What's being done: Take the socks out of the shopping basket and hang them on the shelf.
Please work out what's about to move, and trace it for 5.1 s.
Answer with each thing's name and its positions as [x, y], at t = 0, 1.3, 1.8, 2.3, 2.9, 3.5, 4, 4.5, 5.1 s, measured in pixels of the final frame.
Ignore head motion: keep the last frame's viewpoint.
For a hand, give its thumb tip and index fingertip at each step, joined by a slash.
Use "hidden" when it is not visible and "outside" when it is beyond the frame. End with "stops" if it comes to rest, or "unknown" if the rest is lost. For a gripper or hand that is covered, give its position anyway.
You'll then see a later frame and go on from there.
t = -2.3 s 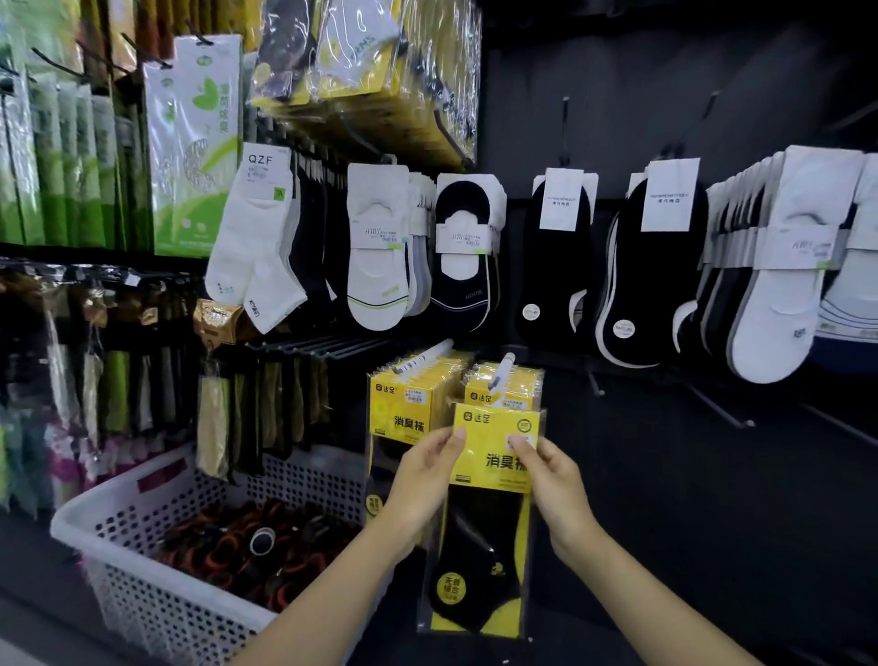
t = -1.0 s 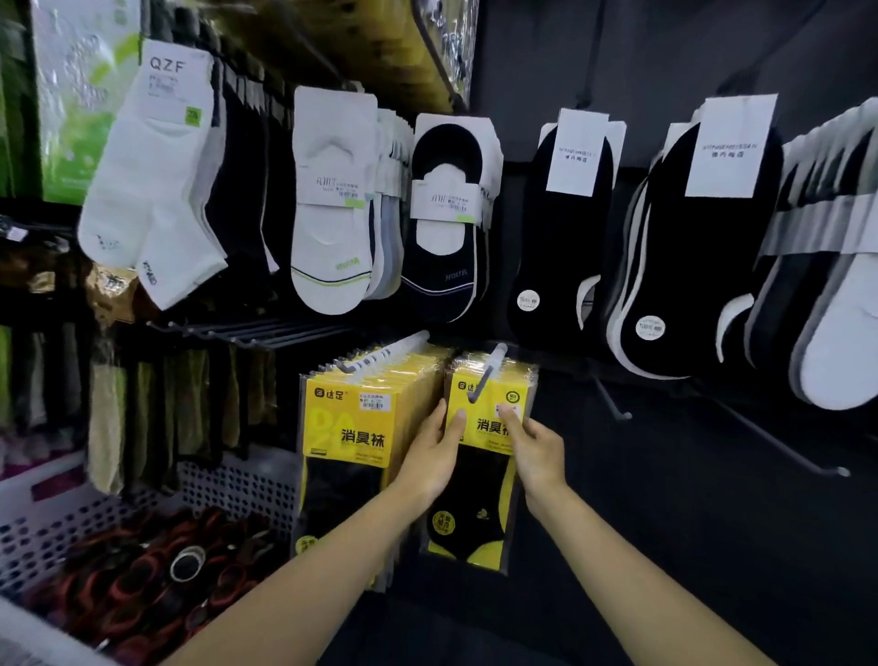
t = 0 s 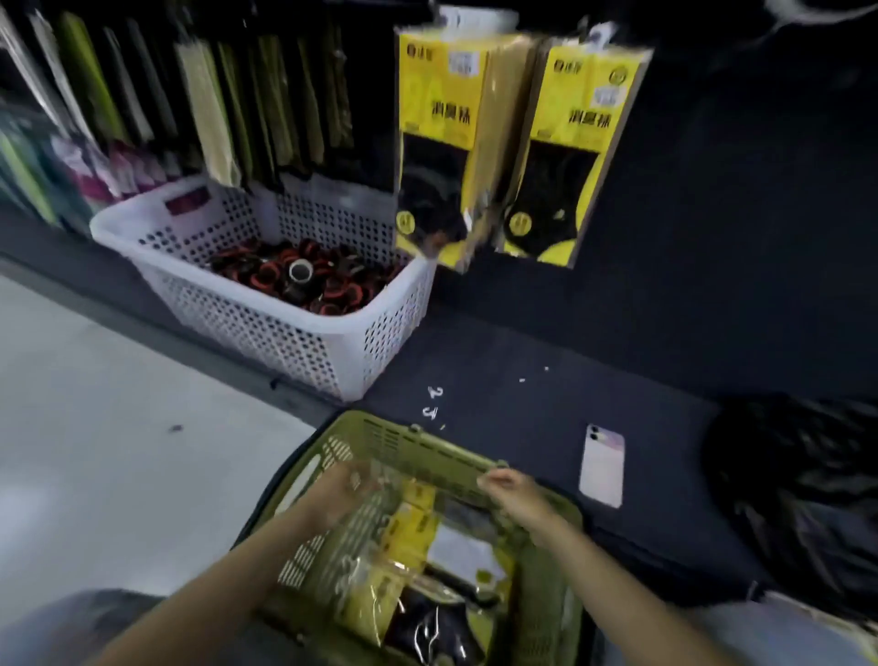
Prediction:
black socks in yellow pack: [418, 615] [433, 510] [427, 338] [488, 335] [565, 212] [552, 174] [585, 97] [585, 97] hidden
grey lettered socks in yellow pack: hidden hidden hidden [406, 296] [386, 219] [402, 195] [451, 235] [547, 232] [543, 205]
white socks with green lettering in yellow pack: hidden hidden hidden hidden hidden hidden [385, 220] [402, 229] [392, 225]
left hand: [378, 486]/[379, 477] [393, 493]/[351, 491] [405, 308]/[403, 288] [458, 255]/[450, 245] [334, 95]/[315, 175] [354, 75]/[336, 149] [433, 111]/[444, 161] [361, 89]/[333, 160] [350, 92]/[326, 159]
right hand: [480, 482]/[485, 488] [456, 507]/[469, 505] [510, 373]/[542, 346] [517, 265]/[524, 241] [615, 131]/[599, 123] [584, 135]/[581, 156] [505, 122]/[498, 138] [618, 124]/[606, 131] [595, 112]/[588, 132]

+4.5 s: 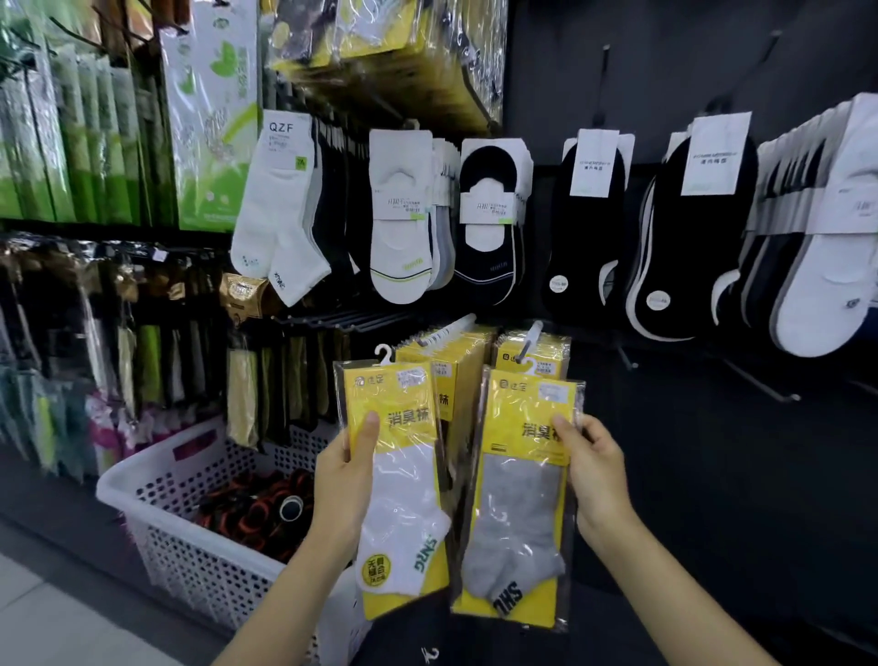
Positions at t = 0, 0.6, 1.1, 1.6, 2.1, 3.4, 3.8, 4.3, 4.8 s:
grey lettered socks in yellow pack: [519, 497] [513, 459] [520, 432] [530, 367] hidden hidden hidden hidden hidden
white socks with green lettering in yellow pack: [398, 488] [389, 483] [428, 495] [520, 492] [510, 476] [521, 415] stops
left hand: [374, 411]/[351, 462] [365, 409]/[344, 456] [415, 423]/[402, 463] [492, 428]/[494, 414] [481, 423]/[473, 402] outside outside outside outside
right hand: [554, 416]/[547, 420] [539, 391]/[537, 404] [542, 426]/[531, 437] [552, 422]/[545, 430] [536, 404]/[538, 427] outside outside outside outside

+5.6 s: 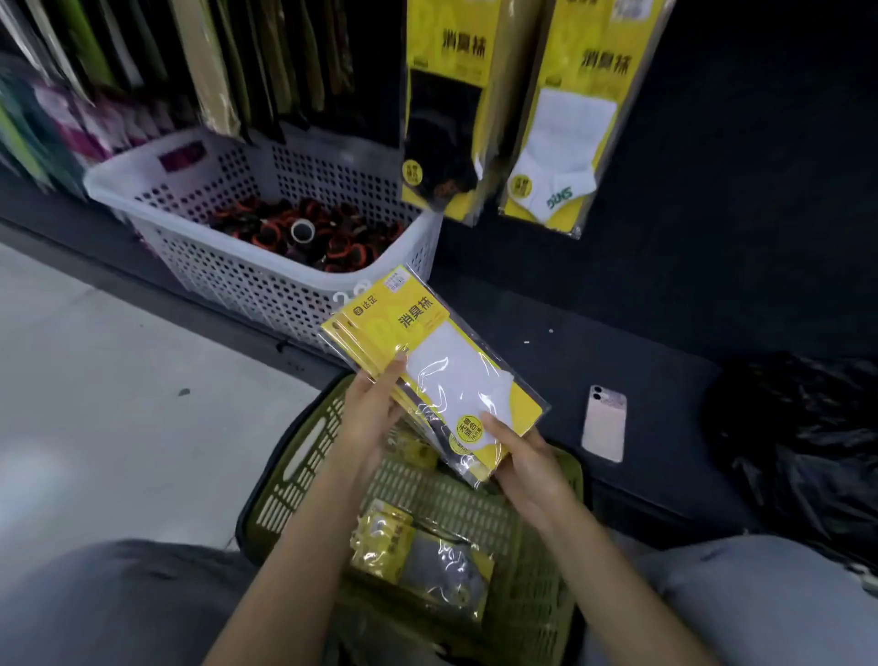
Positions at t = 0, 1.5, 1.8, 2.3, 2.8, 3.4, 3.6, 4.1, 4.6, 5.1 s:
plain white socks in yellow pack: [446, 368] [572, 156] [564, 134] [611, 52] [611, 52] hidden hidden hidden hidden hidden
black socks with red logo in yellow pack: [414, 391] [425, 127] [424, 137] [481, 174] [568, 170] [570, 144] [568, 119] outside hidden hidden
plain grey socks in yellow pack: hidden hidden hidden [437, 18] [446, 106] [421, 81] [438, 86] [544, 139] [580, 141] [569, 116]
left hand: [403, 357]/[406, 351] [378, 3]/[377, 53] [385, 22]/[386, 58] [479, 54]/[479, 63] [407, 17]/[400, 69] outside/[368, 77] outside/[392, 78] [541, 46]/[536, 116] [531, 57]/[539, 41] [511, 118]/[504, 100]
right hand: [478, 417]/[480, 399] [621, 61]/[610, 63] [607, 72]/[607, 101] [556, 71]/[546, 97] [618, 57]/[614, 52] [615, 40]/[609, 48] [609, 69]/[619, 89] [604, 42]/[587, 49] [628, 31]/[616, 38] [620, 116]/[628, 126]

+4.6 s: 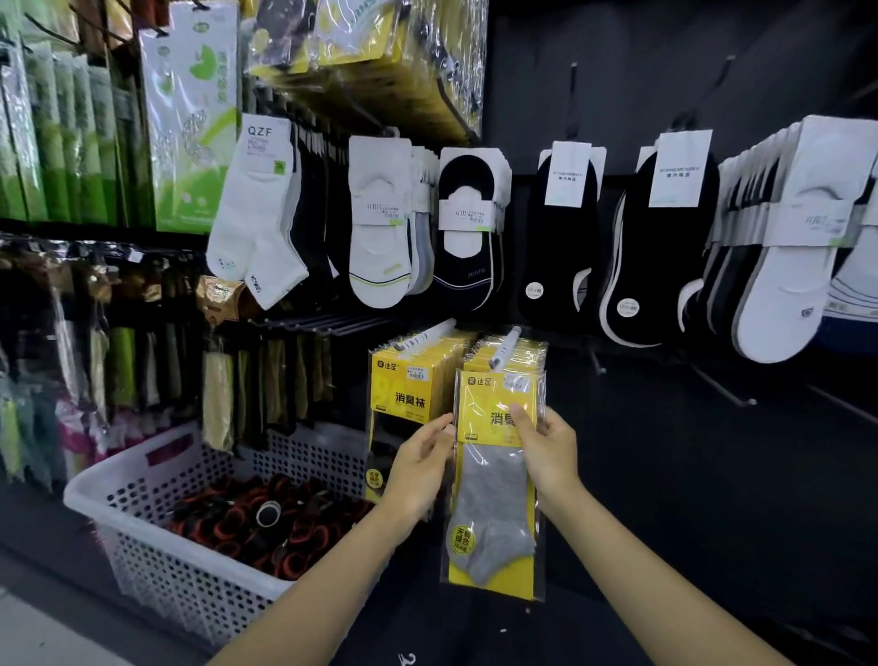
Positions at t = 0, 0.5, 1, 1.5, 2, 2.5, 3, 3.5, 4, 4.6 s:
plain grey socks in yellow pack: [494, 483] [488, 450] [475, 549] stops
black socks with yellow lettering in yellow pack: hidden hidden outside outside outside outside outside outside [410, 556] [478, 534]
grey SNRG socks in yellow pack: hidden hidden outside outside outside hidden hidden hidden hidden [382, 544]
left hand: [453, 426]/[458, 411] [447, 451]/[442, 432] outside outside outside outside outside [342, 655]/[309, 644] [400, 533]/[396, 515] [368, 462]/[357, 512]
right hand: [514, 404]/[508, 405] [526, 443]/[535, 446] outside outside outside outside outside outside [510, 535]/[504, 491] [504, 463]/[495, 456]

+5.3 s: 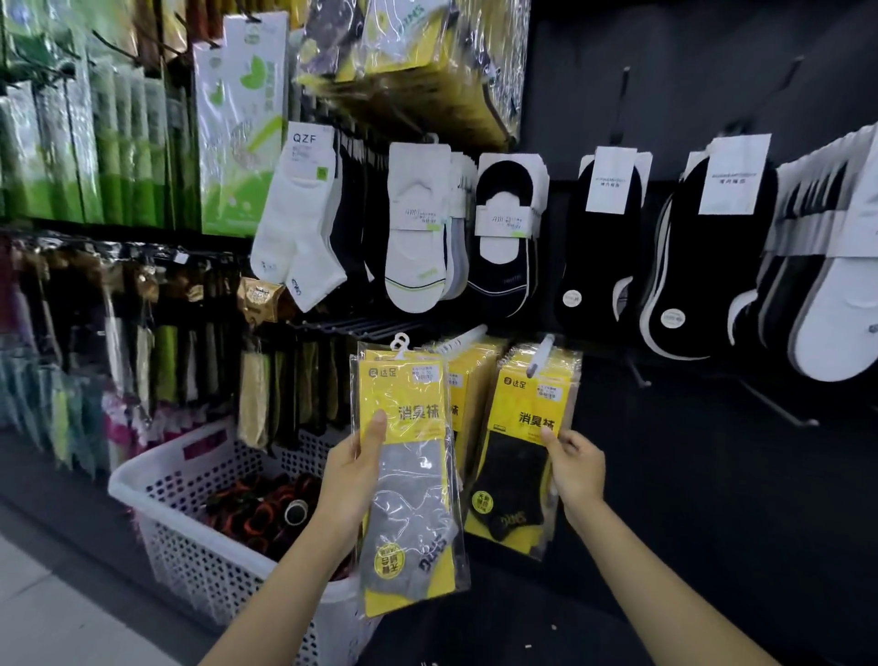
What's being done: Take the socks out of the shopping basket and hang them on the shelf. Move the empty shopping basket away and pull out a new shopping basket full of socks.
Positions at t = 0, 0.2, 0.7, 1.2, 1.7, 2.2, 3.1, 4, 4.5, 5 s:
black socks with yellow lettering in yellow pack: [519, 460] [521, 455] [545, 434] [545, 434] hidden hidden hidden hidden hidden hidden
grey SNRG socks in yellow pack: [409, 483] [416, 483] [461, 514] [519, 502] [525, 467] [559, 415] hidden hidden hidden hidden
black socks in yellow pack: hidden hidden [412, 425] [418, 472] [402, 468] [486, 481] [519, 474] [517, 455] stops
left hand: [383, 411]/[357, 461] [389, 411]/[366, 460] [447, 434]/[432, 472] [387, 414]/[384, 465] [367, 411]/[355, 462] [464, 420]/[466, 458] [497, 429]/[491, 420] outside outside outside
right hand: [541, 429]/[539, 435] [544, 420]/[542, 433] [514, 425]/[506, 426] [559, 419]/[552, 423] [547, 409]/[556, 424] [542, 417]/[527, 419] [543, 418]/[540, 420] outside outside outside

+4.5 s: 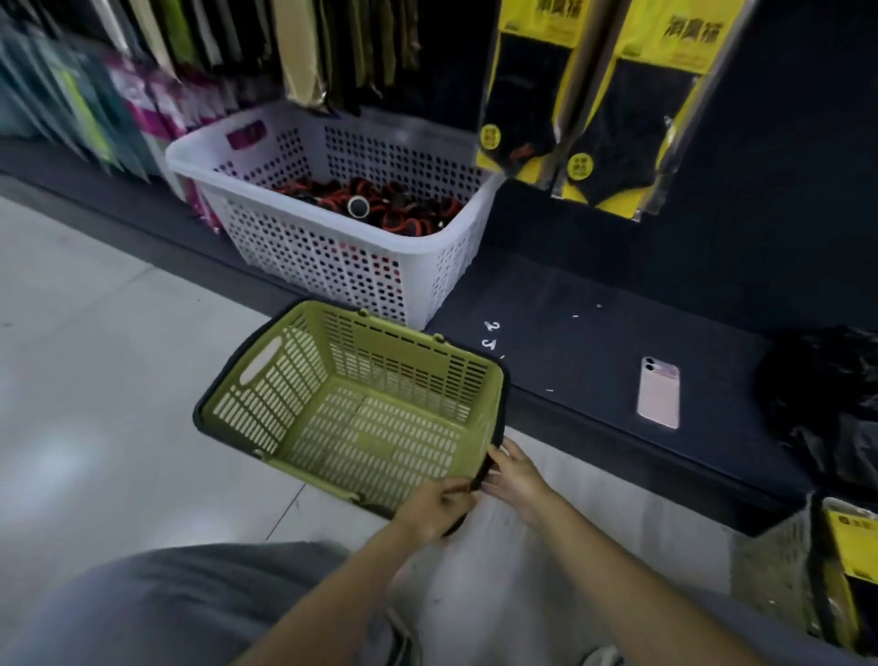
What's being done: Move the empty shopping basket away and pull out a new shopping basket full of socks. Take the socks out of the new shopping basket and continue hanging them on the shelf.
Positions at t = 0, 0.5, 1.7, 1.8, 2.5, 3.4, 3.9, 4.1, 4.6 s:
green shopping basket: [357, 409] [330, 392] [330, 392] [330, 392] [330, 392] [330, 392] [330, 392] hidden hidden
beige shopping basket of socks: [816, 577] [816, 577] outside outside [642, 586] [636, 590] hidden hidden hidden
black socks in yellow pack: [857, 570] [857, 570] [857, 570] [857, 570] [857, 570] [553, 459] [689, 268] [721, 227] [753, 174]
grey SNRG socks in yellow pack: hidden hidden hidden hidden hidden [639, 447] [681, 220] [711, 172] [675, 41]
left hand: [473, 498]/[476, 499] [509, 428]/[495, 413] [812, 609]/[807, 636] [771, 588]/[758, 609] [470, 471]/[447, 511] [579, 436]/[572, 433] [755, 217]/[739, 189] [755, 89]/[741, 120] outside
right hand: [482, 441]/[482, 433] [579, 458]/[579, 449] [868, 661]/outside [830, 643]/[836, 598] [558, 541]/[554, 492] [601, 441]/[608, 422] [842, 167]/[845, 153] [869, 110]/[857, 106] outside

